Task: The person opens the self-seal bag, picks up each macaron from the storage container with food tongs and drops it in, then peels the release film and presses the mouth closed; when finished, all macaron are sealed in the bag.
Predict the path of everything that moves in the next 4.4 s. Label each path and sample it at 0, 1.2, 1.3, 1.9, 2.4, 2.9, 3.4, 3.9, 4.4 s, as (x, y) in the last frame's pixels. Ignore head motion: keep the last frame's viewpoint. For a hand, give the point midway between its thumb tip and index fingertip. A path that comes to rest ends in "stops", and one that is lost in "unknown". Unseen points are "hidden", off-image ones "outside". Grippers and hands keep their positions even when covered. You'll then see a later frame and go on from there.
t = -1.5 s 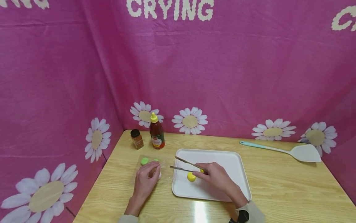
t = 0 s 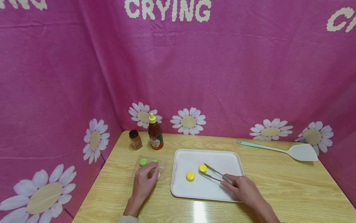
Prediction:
metal food tongs: (219, 177) (217, 177) (217, 177) (216, 175) (209, 173) (198, 172) (184, 171) (177, 169) (176, 168)
yellow macaron: (203, 168) (202, 168) (202, 168) (200, 166) (193, 164) (181, 164) (168, 167) (162, 165) (161, 164)
right hand: (222, 175) (220, 176) (220, 175) (218, 174) (211, 172) (201, 171) (188, 173) (183, 171) (181, 168)

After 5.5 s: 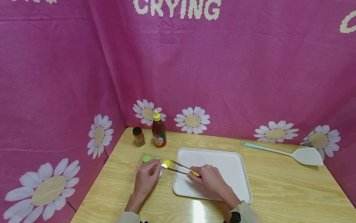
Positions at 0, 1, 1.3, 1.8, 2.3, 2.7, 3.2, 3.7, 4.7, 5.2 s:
metal food tongs: (185, 170) (205, 180) (208, 183) (208, 183) (208, 184) (208, 183) (208, 184) (209, 182) (193, 173) (182, 173)
yellow macaron: (193, 174) (193, 174) (193, 174) (193, 174) (192, 175) (192, 175) (192, 175) (194, 174) (176, 166) (167, 168)
right hand: (193, 173) (208, 181) (211, 184) (211, 183) (211, 182) (211, 182) (211, 182) (212, 181) (196, 173) (187, 174)

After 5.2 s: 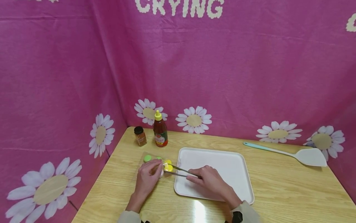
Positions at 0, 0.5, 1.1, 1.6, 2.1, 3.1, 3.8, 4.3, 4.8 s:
metal food tongs: (184, 173) (176, 172) (173, 172) (179, 173) (199, 177) (263, 178) (270, 181) (270, 181) (270, 185)
right hand: (189, 174) (178, 170) (174, 170) (187, 176) (203, 180) (263, 179) (272, 184) (271, 181) (268, 177)

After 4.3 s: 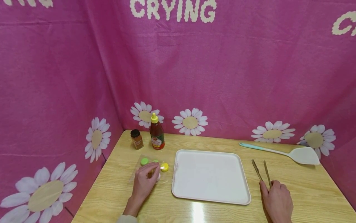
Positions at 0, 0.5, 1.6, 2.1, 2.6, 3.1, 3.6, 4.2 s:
clear self-seal bag: (154, 170) (154, 171) (154, 171) (155, 170) (155, 171) (156, 171) (157, 172) (160, 187)
yellow macaron: (165, 167) (165, 167) (165, 167) (165, 167) (165, 167) (165, 167) (166, 168) (163, 180)
left hand: (163, 164) (163, 163) (162, 163) (162, 163) (162, 163) (164, 159) (176, 161) (169, 165)
right hand: (266, 181) (263, 176) (182, 177) (167, 177) (167, 174) (168, 179) (166, 185) (176, 196)

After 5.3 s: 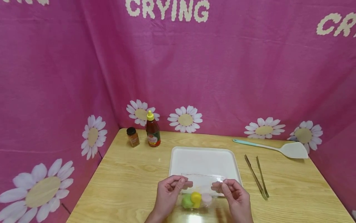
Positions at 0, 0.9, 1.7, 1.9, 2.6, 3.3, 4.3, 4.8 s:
yellow macaron: (196, 197) (204, 200) (202, 195) stops
left hand: (188, 176) (192, 165) (191, 162) (191, 162) (191, 162) (192, 164) stops
right hand: (221, 180) (222, 171) (226, 155) (227, 150) (191, 162) stops

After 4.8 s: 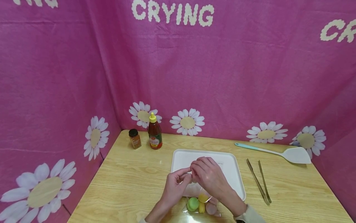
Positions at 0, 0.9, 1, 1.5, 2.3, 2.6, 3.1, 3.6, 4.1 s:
right hand: (193, 166) (194, 166) (194, 165) (196, 165) (197, 165) (198, 163) (201, 163) (204, 163) (209, 160)

